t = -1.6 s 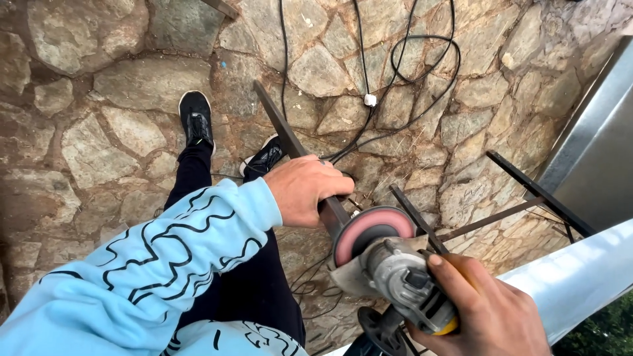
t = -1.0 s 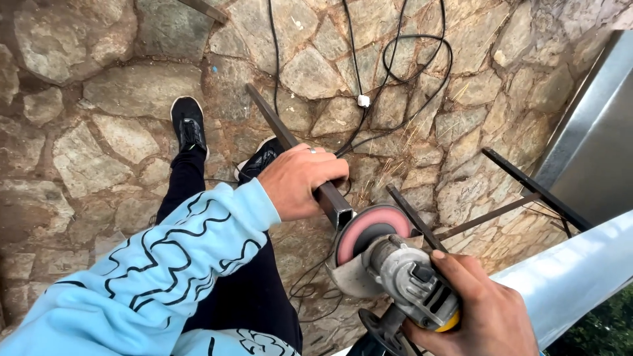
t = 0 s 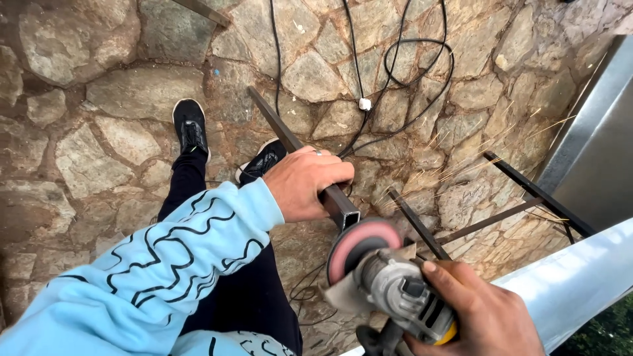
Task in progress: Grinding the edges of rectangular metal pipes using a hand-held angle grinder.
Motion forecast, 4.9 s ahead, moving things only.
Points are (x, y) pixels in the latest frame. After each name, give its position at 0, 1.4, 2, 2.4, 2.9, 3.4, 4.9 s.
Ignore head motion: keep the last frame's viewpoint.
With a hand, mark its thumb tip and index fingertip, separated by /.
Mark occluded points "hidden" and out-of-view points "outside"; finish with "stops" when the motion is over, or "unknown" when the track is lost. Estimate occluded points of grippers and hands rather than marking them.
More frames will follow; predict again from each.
angle grinder with pink disc: (394, 287) (404, 283) (401, 274) (404, 286) (401, 278) (399, 262) (391, 275)
rectangular metal pipe: (301, 156) (305, 154) (302, 150) (302, 148) (300, 147) (309, 146) (311, 146)
left hand: (342, 209)/(335, 185) (331, 202)/(340, 177) (343, 198)/(333, 182) (345, 193)/(331, 177) (335, 192)/(331, 169) (330, 197)/(339, 162) (329, 196)/(340, 166)
right hand: (414, 324)/(431, 254) (425, 321)/(450, 248) (424, 322)/(430, 242) (420, 329)/(422, 253) (423, 326)/(430, 250) (425, 318)/(432, 233) (417, 321)/(434, 242)

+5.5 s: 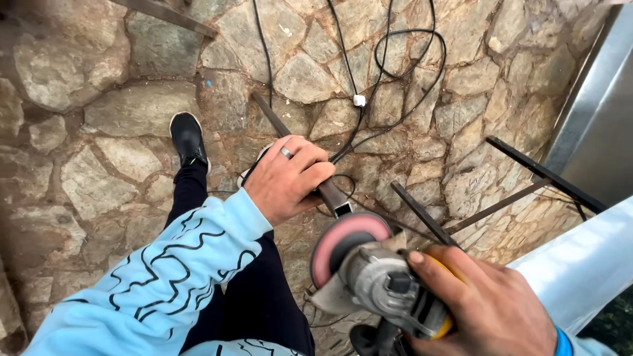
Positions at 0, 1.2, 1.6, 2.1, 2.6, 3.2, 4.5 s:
angle grinder with pink disc: (384, 283) (397, 276) (405, 277) (410, 281) (412, 263) (418, 271) (403, 290)
left hand: (322, 200)/(330, 170) (350, 192)/(332, 179) (354, 192)/(332, 181) (352, 191)/(336, 180) (348, 183)/(335, 170) (353, 182)/(339, 168) (333, 181)/(330, 144)
right hand: (415, 328)/(415, 252) (428, 329)/(434, 245) (435, 330)/(441, 247) (435, 327)/(443, 251) (443, 325)/(445, 238) (443, 319)/(450, 237) (437, 329)/(444, 248)

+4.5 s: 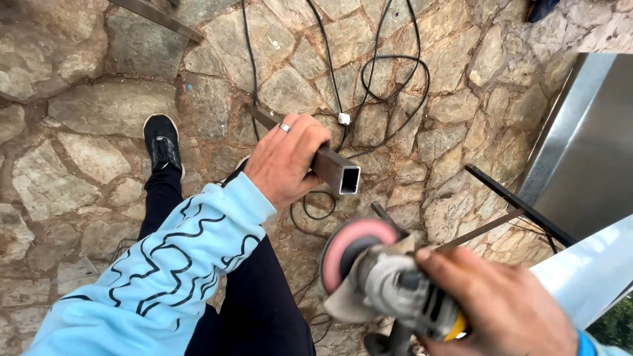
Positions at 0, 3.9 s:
angle grinder with pink disc: (394, 285) (413, 297)
rectangular metal pipe: (297, 141) (225, 152)
left hand: (326, 180)/(326, 141) (285, 154)/(263, 162)
right hand: (427, 325)/(433, 241) (411, 342)/(451, 295)

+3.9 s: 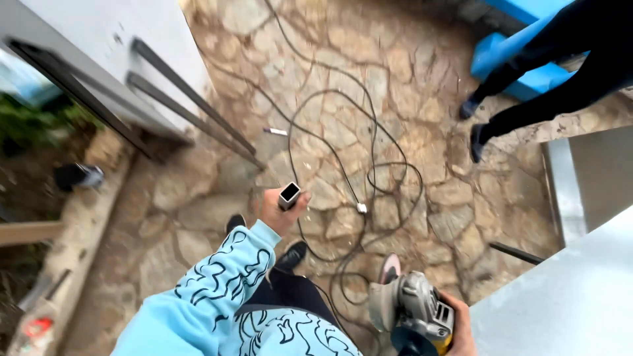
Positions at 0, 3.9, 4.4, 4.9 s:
angle grinder with pink disc: (413, 309) hidden hidden (383, 305)
rectangular metal pipe: (285, 201) (219, 99) stops
rectangular metal pipe: (94, 104) (67, 133) (135, 184) (260, 215)
left hand: (309, 197)/(301, 204) (98, 132)/(60, 137) (147, 172)/(124, 167) (279, 236)/(277, 221)

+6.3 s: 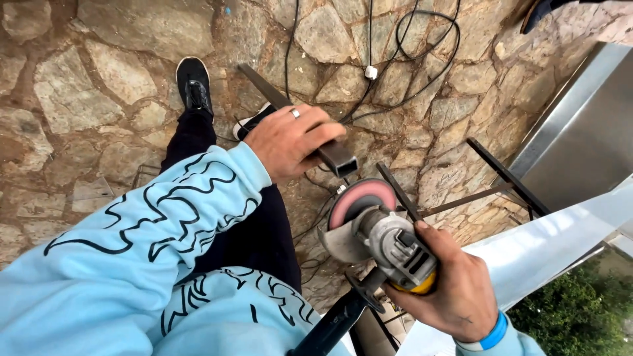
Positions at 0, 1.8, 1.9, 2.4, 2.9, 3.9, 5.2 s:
angle grinder with pink disc: (386, 242) (387, 225) (385, 242) (389, 275) (393, 254) (393, 253) (392, 267)
rectangular metal pipe: (295, 117) (358, 184) (298, 144) (284, 140) (284, 126) (281, 124) (272, 130)
left hand: (322, 158)/(339, 131) (397, 163)/(410, 138) (334, 169)/(331, 156) (349, 189)/(328, 177) (348, 180)/(328, 171) (344, 180)/(327, 168) (324, 206)/(327, 174)
right hand: (390, 282)/(425, 221) (389, 251)/(424, 220) (386, 278)/(425, 235) (388, 315)/(426, 255) (399, 299)/(428, 230) (399, 299)/(423, 229) (414, 308)/(419, 238)

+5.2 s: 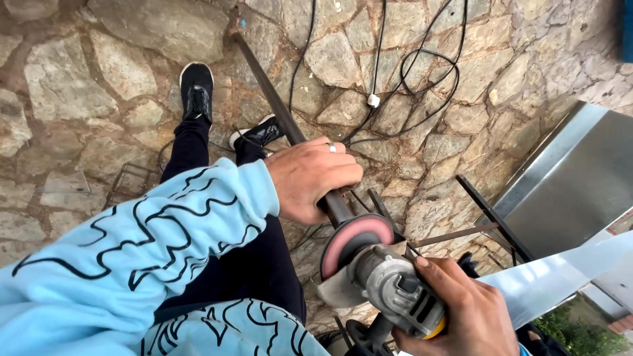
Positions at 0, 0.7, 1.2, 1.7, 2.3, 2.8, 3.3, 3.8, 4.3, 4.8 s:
angle grinder with pink disc: (388, 282) (394, 286) (401, 286) (390, 290) (391, 287) (392, 295) (404, 283) (398, 277) (394, 284) (385, 289)
rectangular metal pipe: (294, 133) (298, 131) (305, 132) (304, 133) (301, 134) (303, 132) (293, 125) (291, 123) stops
left hand: (333, 214)/(343, 184) (338, 209)/(348, 184) (338, 209)/(352, 182) (341, 204)/(351, 183) (345, 208)/(349, 185) (345, 208)/(351, 184) (354, 190)/(345, 175) (358, 187)/(340, 177) (357, 183)/(337, 173) (351, 191)/(337, 166)
right hand: (405, 324)/(417, 256) (415, 320)/(426, 260) (421, 322)/(432, 257) (413, 322)/(425, 259) (412, 321)/(428, 259) (407, 326)/(420, 261) (412, 324)/(440, 264) (409, 317)/(424, 249) (409, 321)/(424, 249) (404, 322)/(423, 262)

